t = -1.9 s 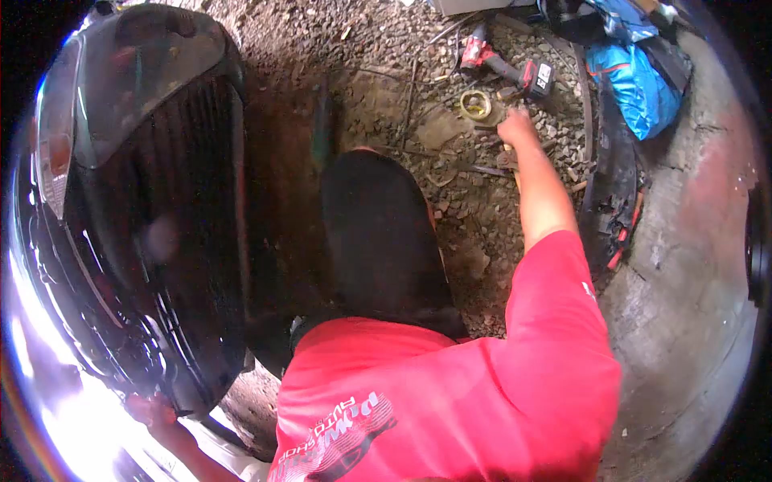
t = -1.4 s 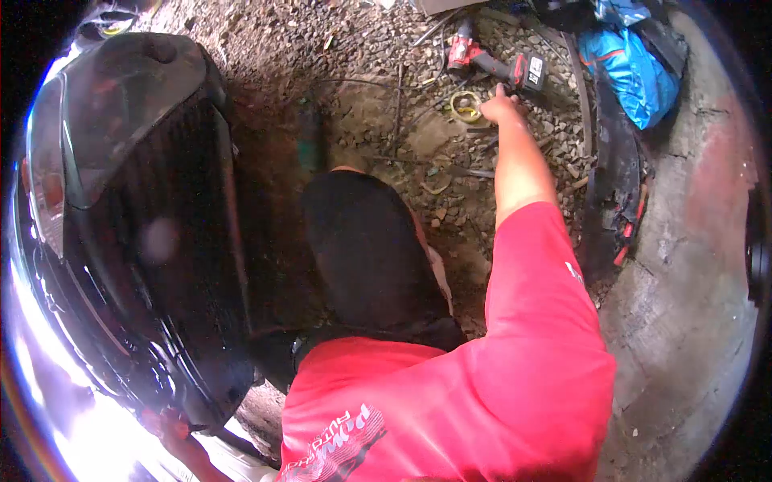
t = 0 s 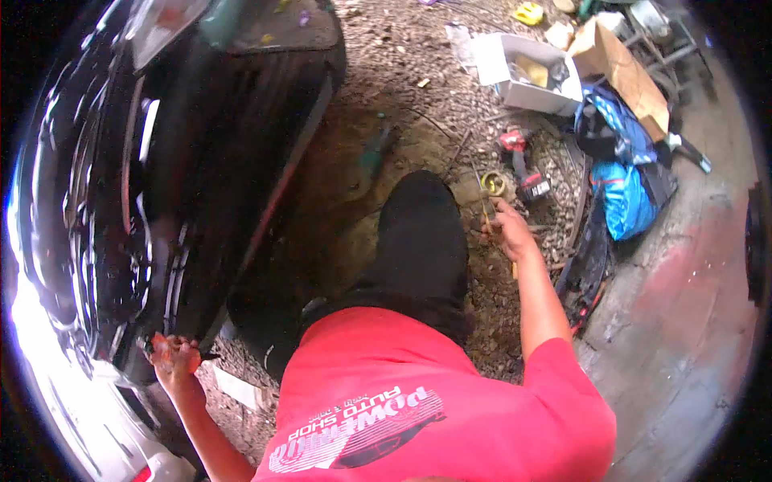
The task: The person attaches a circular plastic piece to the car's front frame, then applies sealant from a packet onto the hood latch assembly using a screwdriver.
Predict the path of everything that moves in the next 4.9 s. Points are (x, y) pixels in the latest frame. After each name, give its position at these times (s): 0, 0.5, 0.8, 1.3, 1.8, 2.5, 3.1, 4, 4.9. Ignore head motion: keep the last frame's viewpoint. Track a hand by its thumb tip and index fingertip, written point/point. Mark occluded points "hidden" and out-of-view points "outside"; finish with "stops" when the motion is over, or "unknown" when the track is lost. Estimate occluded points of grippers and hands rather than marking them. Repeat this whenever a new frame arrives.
yellow and grey screwdriver: (490, 219) (392, 218) (283, 262) (173, 339) (176, 353) (187, 349) (196, 337) (207, 331) (208, 324)
orange sealant tube: (176, 354) (168, 347) (174, 342) (180, 353) (186, 354) (193, 352) (195, 343) (196, 354) (196, 333)
left hand: (183, 344)/(173, 333) (180, 341)/(182, 346) (183, 338)/(178, 336) (193, 351)/(192, 355) (192, 346)/(197, 352) (205, 353)/(198, 342) (197, 337)/(196, 338) (201, 352)/(204, 356) (189, 321)/(196, 325)
right hand: (494, 217)/(486, 199) (407, 237)/(403, 207) (301, 302)/(301, 231) (171, 369)/(169, 311) (171, 369)/(174, 330) (184, 360)/(186, 332) (187, 328)/(198, 323) (201, 321)/(208, 318) (209, 315)/(207, 318)

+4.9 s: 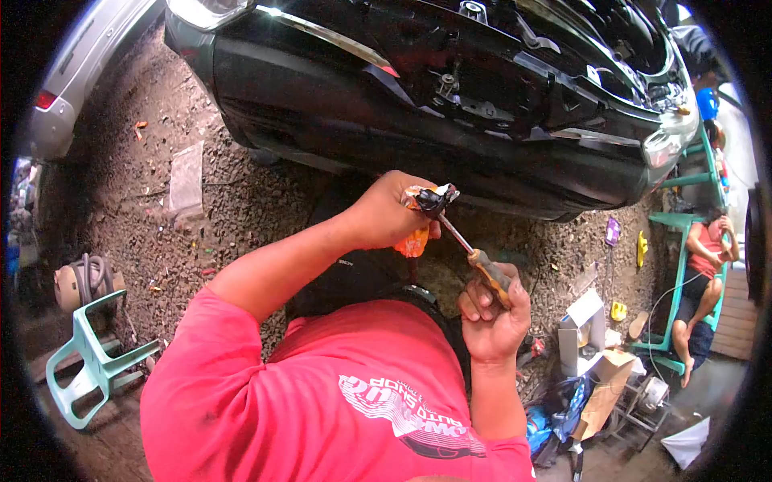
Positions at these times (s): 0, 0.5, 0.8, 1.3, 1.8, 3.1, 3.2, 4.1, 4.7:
yellow and grey screwdriver: (478, 258) (485, 255) (525, 230) (520, 168) (501, 149) (478, 128) (481, 127) (485, 128) (491, 132)
orange sealant tube: (422, 217) (421, 202) (409, 204) (348, 142) (327, 109) stops
left hand: (443, 210)/(441, 220) (425, 205)/(423, 212) (413, 208)/(420, 210) (364, 142)/(376, 125) (343, 109)/(344, 106) stops
right hand: (522, 283)/(501, 268) (532, 285)/(507, 268) (567, 278)/(549, 246) (540, 228)/(555, 193) (501, 202)/(521, 178) (486, 168)/(495, 137) (491, 166)/(501, 135) (499, 165)/(504, 137) (502, 173)/(511, 145)

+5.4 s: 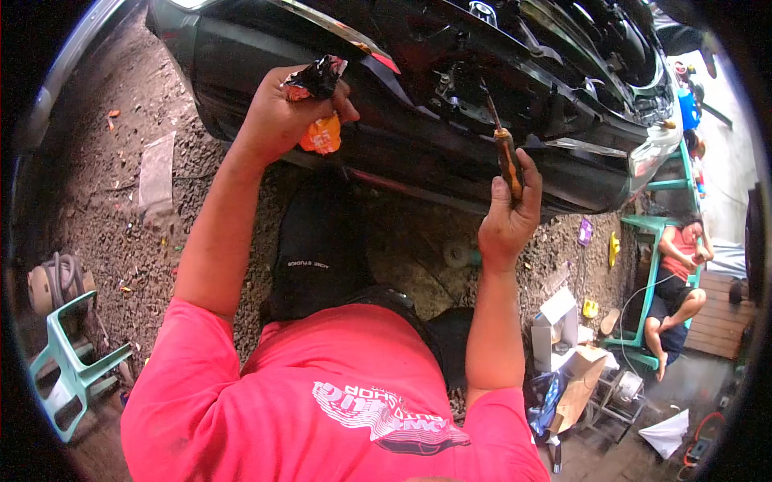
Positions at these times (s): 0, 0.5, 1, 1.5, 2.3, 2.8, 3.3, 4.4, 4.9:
yellow and grey screwdriver: (502, 137) (509, 160) (524, 161) (529, 151) (540, 149) (552, 162) (547, 171) (511, 162) (503, 172)
right hand: (500, 180)/(517, 156) (528, 199)/(518, 171) (560, 192)/(527, 171) (568, 187)/(541, 163) (585, 191)/(556, 178) (595, 216)/(563, 198) (550, 237)/(568, 197) (502, 191)/(516, 174) (487, 201)/(512, 189)

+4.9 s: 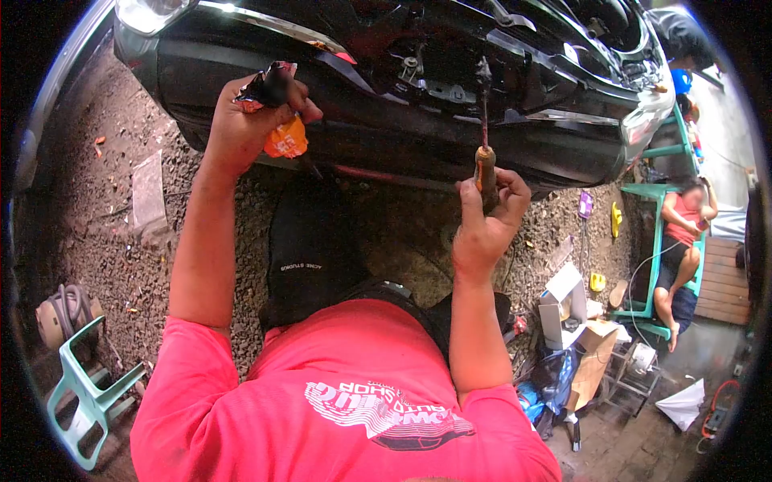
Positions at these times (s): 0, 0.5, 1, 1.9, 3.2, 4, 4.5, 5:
yellow and grey screwdriver: (485, 152) (507, 130) (510, 134) (498, 166) (537, 159) (525, 181) (526, 180) (517, 164)
right hand: (470, 184)/(496, 170) (515, 167)/(527, 142) (517, 171)/(522, 146) (500, 200)/(502, 174) (566, 187)/(554, 170) (536, 224)/(544, 203) (532, 223)/(548, 198) (525, 204)/(540, 182)

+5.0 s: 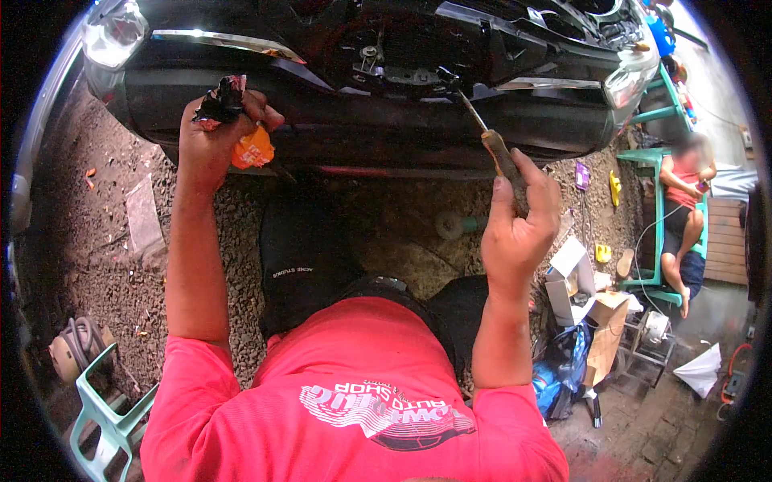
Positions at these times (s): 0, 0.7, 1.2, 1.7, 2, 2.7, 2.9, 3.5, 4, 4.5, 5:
yellow and grey screwdriver: (490, 140) (488, 153) (483, 139) (474, 148) (491, 152) (487, 133) (489, 130) (454, 142) (459, 146) (449, 124) (438, 170)
right hand: (504, 180)/(518, 155) (518, 189)/(512, 170) (524, 166)/(505, 153) (519, 176)/(496, 161) (530, 187)/(512, 168) (531, 160)/(503, 145) (535, 157)/(508, 140) (507, 166)/(475, 153) (507, 179)/(471, 159) (493, 150)/(459, 136) (468, 214)/(458, 186)

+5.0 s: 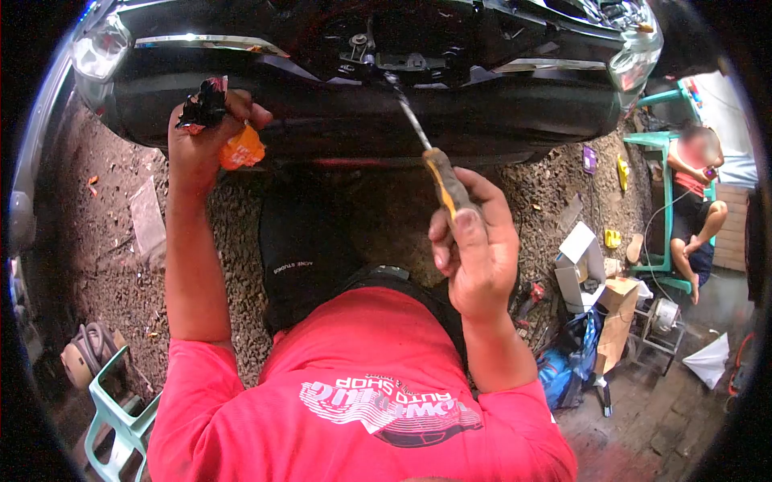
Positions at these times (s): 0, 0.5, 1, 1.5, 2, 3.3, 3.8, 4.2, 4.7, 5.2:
yellow and grey screwdriver: (434, 159) (437, 154) (432, 145) (424, 146) (416, 139) (421, 147) (428, 147) (443, 132) (404, 182) (408, 197)
orange sealant tube: (221, 122) (222, 121) (222, 122) (222, 122) (223, 122) (222, 121) (224, 121) (225, 122) (245, 141) (282, 177)
left hand: (242, 116)/(238, 106) (243, 115)/(241, 111) (244, 116)/(243, 107) (243, 114)/(243, 110) (243, 115)/(245, 111) (245, 117)/(247, 100) (244, 121)/(246, 113) (240, 117)/(243, 107) (270, 125)/(275, 102) (309, 171)/(330, 145)
right hand: (467, 206)/(457, 176) (463, 212)/(459, 172) (447, 211)/(445, 166) (440, 212)/(432, 166) (439, 203)/(421, 162) (433, 211)/(435, 165) (441, 209)/(434, 169) (457, 202)/(451, 156) (450, 258)/(459, 196) (468, 245)/(460, 204)

